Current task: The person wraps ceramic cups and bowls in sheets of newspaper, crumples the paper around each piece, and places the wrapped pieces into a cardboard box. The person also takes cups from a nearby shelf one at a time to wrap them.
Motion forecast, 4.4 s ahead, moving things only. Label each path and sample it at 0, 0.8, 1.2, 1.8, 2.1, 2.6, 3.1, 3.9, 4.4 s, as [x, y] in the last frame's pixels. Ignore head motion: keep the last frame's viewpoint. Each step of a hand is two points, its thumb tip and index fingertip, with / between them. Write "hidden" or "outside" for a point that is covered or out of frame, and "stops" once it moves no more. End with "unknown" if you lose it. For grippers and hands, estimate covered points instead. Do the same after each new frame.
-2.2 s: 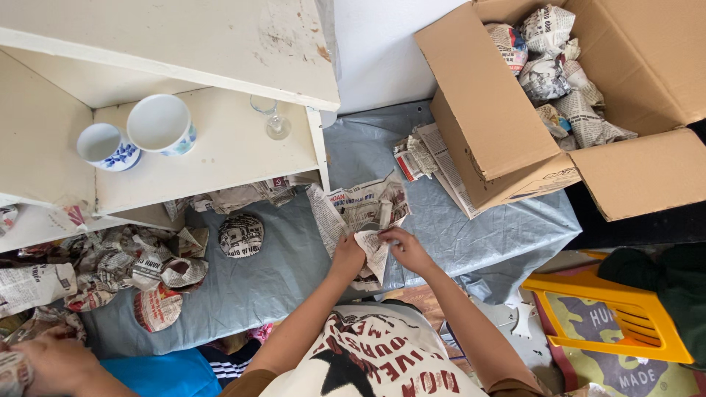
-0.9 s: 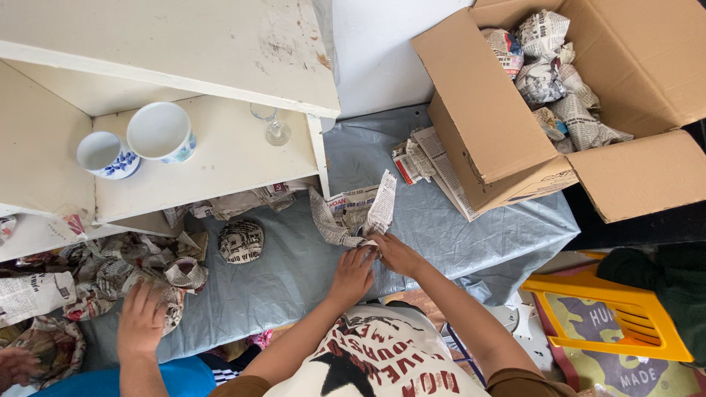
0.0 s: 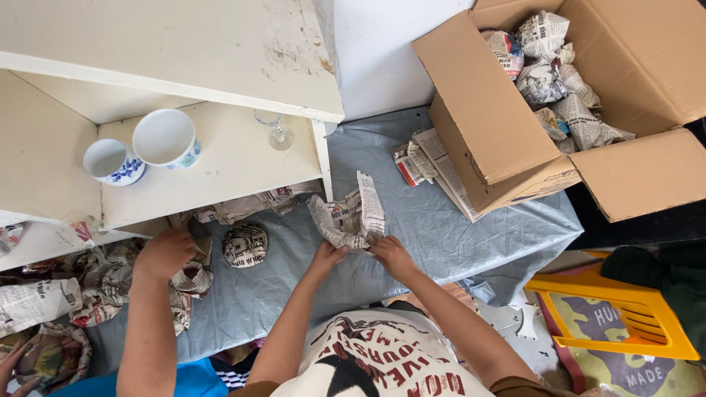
newspaper-wrapped ceramic piece: [352, 221] [368, 220] [374, 219] [373, 243] [374, 244] [370, 245] [373, 245] [374, 246] [372, 251]
left hand: [352, 239]/[348, 228] [369, 239]/[356, 224] [368, 237]/[368, 224] [368, 231]/[370, 221] [376, 241]/[364, 227] [382, 230]/[376, 213] [365, 233]/[364, 230] [362, 231]/[362, 235] [360, 233]/[361, 236]
right hand: [373, 257]/[367, 250] [372, 262]/[373, 240] [371, 218]/[372, 203] [377, 246]/[376, 241] [372, 244]/[378, 227] [377, 241]/[382, 232] [362, 251]/[372, 234] [366, 243]/[363, 235] [381, 267]/[378, 237]

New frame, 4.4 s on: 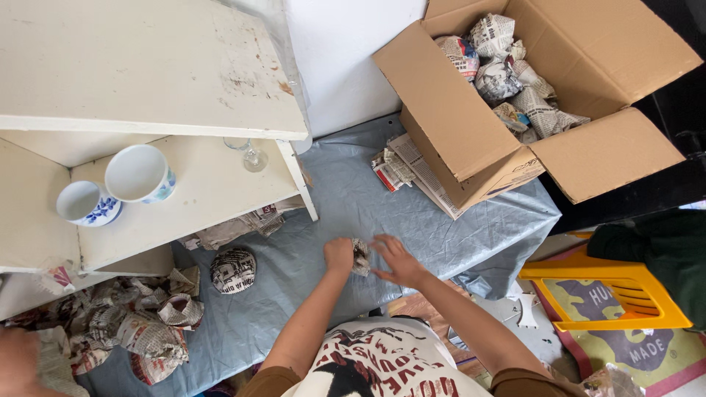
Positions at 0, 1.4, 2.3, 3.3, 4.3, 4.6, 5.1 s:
newspaper-wrapped ceramic piece: [360, 257] [344, 253] [494, 212] [551, 117] [565, 110] stops
left hand: [346, 241]/[348, 244] [333, 241]/[338, 235] [533, 183]/[541, 161] [555, 109]/[546, 104] [428, 154]/[419, 143] [420, 164]/[414, 160] [406, 168]/[403, 166]
right hand: [369, 271]/[363, 242] [349, 279]/[351, 274] [536, 218]/[585, 158] [603, 107]/[591, 77] [656, 111]/[663, 81] [505, 203]/[489, 194] [434, 185]/[430, 180]

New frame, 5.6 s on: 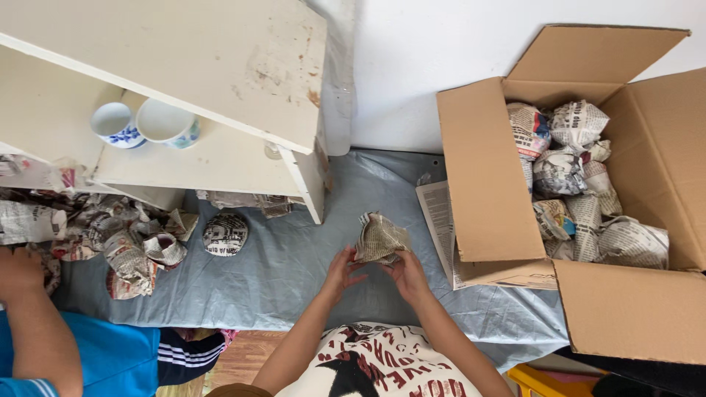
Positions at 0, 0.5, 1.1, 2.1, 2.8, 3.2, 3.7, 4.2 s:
newspaper scrap with red stripe: [379, 239] [324, 253] [251, 262] [244, 208] [231, 204] hidden hidden hidden
printed newspaper sheet: hidden hidden hidden hidden hidden [267, 227] [281, 263] [292, 278]
left hand: [349, 243]/[359, 245] [289, 253]/[301, 258] [239, 257]/[252, 261] [235, 196]/[240, 192] [240, 213]/[249, 208] [246, 233]/[250, 213] [233, 254]/[238, 252] [236, 240]/[238, 237]
right hand: [398, 246]/[388, 237] [364, 255]/[355, 244] [250, 298]/[247, 272] [252, 201]/[272, 185] [256, 188]/[259, 172] [244, 254]/[245, 247] [323, 275]/[329, 270] [335, 272]/[346, 269]

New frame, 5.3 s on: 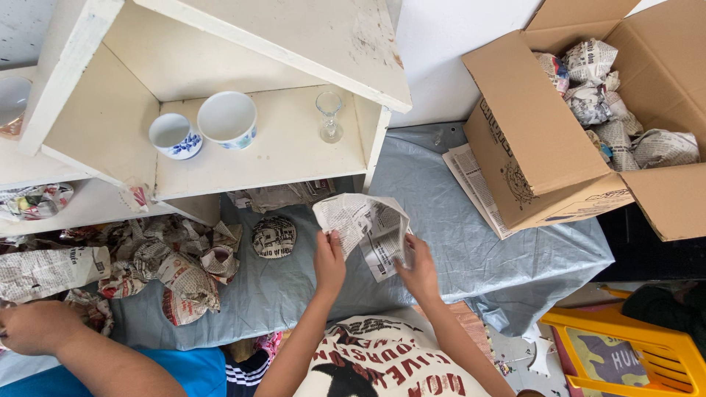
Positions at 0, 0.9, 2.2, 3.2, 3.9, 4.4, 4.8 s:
printed newspaper sheet: [364, 232] [377, 237] [410, 242] [410, 242] [410, 242] [410, 242] [399, 244]
small cup with light blue pattern: [239, 141] [239, 141] [239, 141] [239, 141] [344, 222] [397, 245] [384, 256]
shallow white bowl: [226, 116] [226, 116] [229, 110] [295, 126] stops
left hand: [336, 234]/[335, 236] [327, 249]/[337, 255] [239, 138]/[234, 128] [289, 150]/[270, 129] [257, 221]/[262, 216] [264, 198]/[265, 198] [280, 215]/[285, 213]
right hand: [395, 259]/[408, 235] [396, 242]/[399, 218] [353, 282]/[355, 252] [360, 279]/[354, 247] [364, 280]/[358, 247] [374, 299]/[366, 271] [393, 280]/[391, 269]

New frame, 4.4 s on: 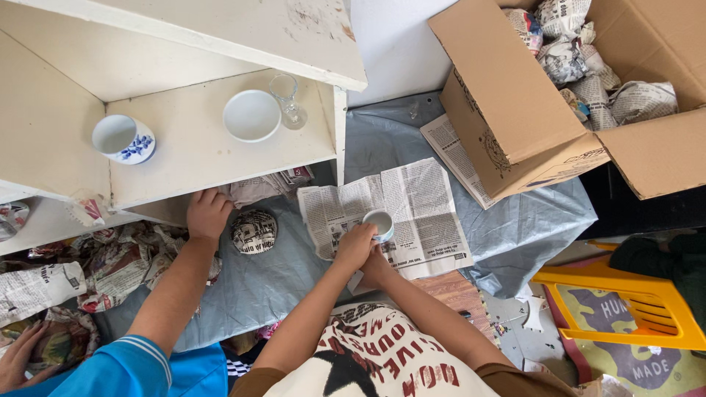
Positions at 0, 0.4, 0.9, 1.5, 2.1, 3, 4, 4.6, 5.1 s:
printed newspaper sheet: [388, 223] [379, 225] [372, 227] [360, 212] [415, 195] [395, 172] [396, 171] [402, 187] [400, 192]
small cup with light blue pattern: [377, 227] [365, 239] [358, 244] [358, 232] [411, 199] hidden hidden hidden hidden
left hand: [232, 194]/[233, 194] [252, 210]/[257, 207] [355, 262]/[355, 247] [360, 249]/[357, 243] [402, 217]/[401, 207] [400, 205]/[402, 199] [394, 205]/[369, 182] [408, 209]/[404, 197] [401, 206]/[398, 195]
right hand: [360, 282]/[350, 255] [376, 263]/[373, 252] [420, 251]/[419, 251] [384, 242]/[380, 239] [437, 241]/[433, 230] [408, 217]/[404, 200] [404, 213]/[400, 208] [399, 221]/[397, 221] [396, 225]/[395, 220]

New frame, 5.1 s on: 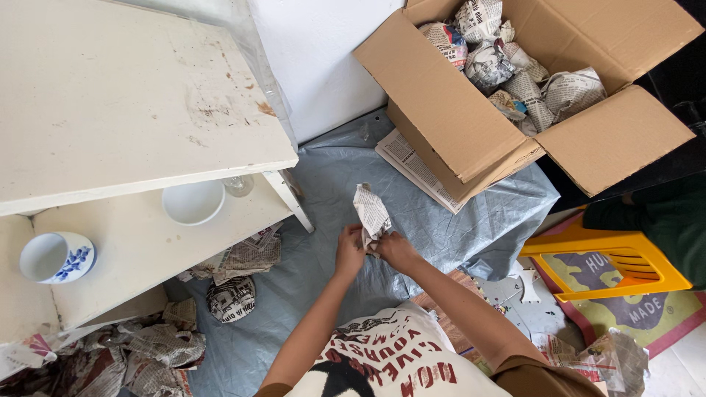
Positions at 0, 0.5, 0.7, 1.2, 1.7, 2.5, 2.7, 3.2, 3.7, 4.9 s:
printed newspaper sheet: [372, 221] [373, 230] [372, 239] [371, 242] [377, 241] [374, 247] [381, 257] [353, 253] [371, 252] [485, 178]
left hand: [375, 238]/[370, 227] [379, 229]/[369, 232] [375, 233]/[367, 236] [369, 225]/[370, 225] [373, 241]/[363, 234] [371, 239]/[363, 243] [375, 251]/[371, 237] [347, 250]/[341, 235] [369, 259]/[356, 231] [475, 186]/[464, 163]
right hand: [376, 255]/[374, 250] [391, 227]/[404, 205] [375, 233]/[371, 212] [376, 243]/[366, 218] [370, 249]/[375, 223] [372, 250]/[377, 231] [375, 258]/[373, 240] [361, 262]/[361, 226] [388, 255]/[380, 227] [506, 184]/[512, 148]

